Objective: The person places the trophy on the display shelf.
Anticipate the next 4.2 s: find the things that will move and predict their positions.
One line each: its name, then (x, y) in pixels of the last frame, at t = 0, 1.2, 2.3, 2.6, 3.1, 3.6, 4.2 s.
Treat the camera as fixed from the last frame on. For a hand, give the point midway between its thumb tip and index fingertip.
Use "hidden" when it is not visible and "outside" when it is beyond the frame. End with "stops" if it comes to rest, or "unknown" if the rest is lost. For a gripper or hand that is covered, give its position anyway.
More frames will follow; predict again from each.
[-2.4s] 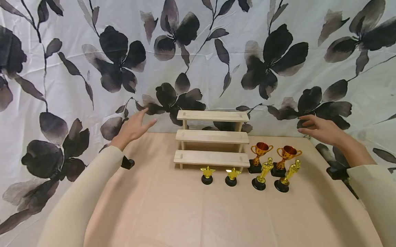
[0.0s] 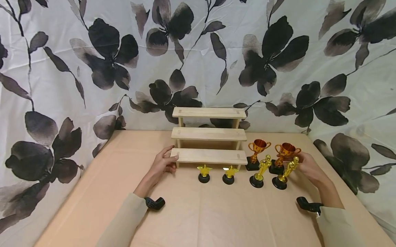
orange-gold cup trophy: (283, 157) (283, 156) (290, 147) (293, 142) (294, 135) (294, 129) (287, 120)
right hand: (290, 159) (285, 156) (292, 147) (294, 143) (296, 136) (295, 130) (289, 122)

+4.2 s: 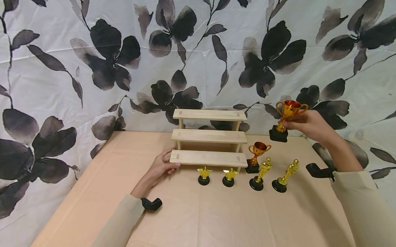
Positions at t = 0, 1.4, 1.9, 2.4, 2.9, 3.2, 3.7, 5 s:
orange-gold cup trophy: (286, 119) (263, 105) (256, 102) (248, 99) (238, 100) (233, 99) (222, 96) (202, 98)
right hand: (288, 122) (264, 107) (257, 103) (250, 100) (241, 100) (236, 100) (225, 98) (206, 99)

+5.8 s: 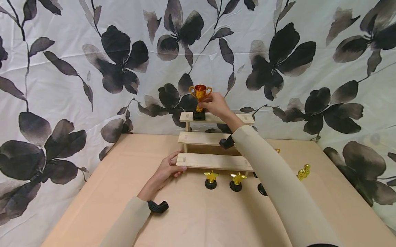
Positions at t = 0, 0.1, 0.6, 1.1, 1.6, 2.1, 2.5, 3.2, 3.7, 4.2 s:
right hand: (203, 102) (203, 102) (199, 102) (199, 102) (199, 102) (199, 102) (202, 101) (232, 89) (258, 103) (291, 133)

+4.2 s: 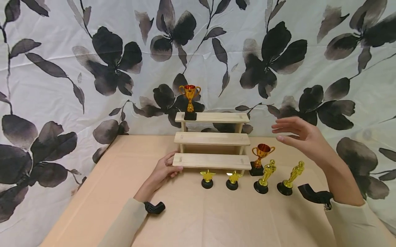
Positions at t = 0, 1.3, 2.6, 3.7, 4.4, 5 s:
gold figure statuette trophy: (291, 178) (291, 178) (295, 183) (296, 178) (299, 169) (300, 161)
right hand: (282, 130) (296, 173) (296, 183) (296, 179) (298, 169) (298, 162)

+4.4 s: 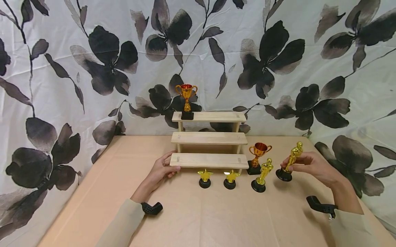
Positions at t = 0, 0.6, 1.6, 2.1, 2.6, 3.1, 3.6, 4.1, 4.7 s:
gold figure statuette trophy: (290, 163) (290, 155) (282, 129) (270, 115) (255, 106) (239, 107) (221, 110) (206, 115) (191, 121)
right hand: (292, 165) (292, 158) (283, 135) (271, 120) (257, 112) (241, 113) (224, 116) (208, 119) (194, 126)

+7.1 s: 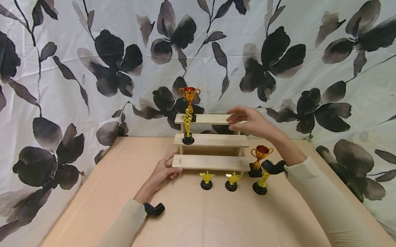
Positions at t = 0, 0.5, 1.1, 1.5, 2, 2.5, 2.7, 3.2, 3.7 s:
right hand: (233, 120) (267, 128) (278, 141) (275, 148) (272, 156) (265, 162) (261, 162) (259, 162) (258, 164)

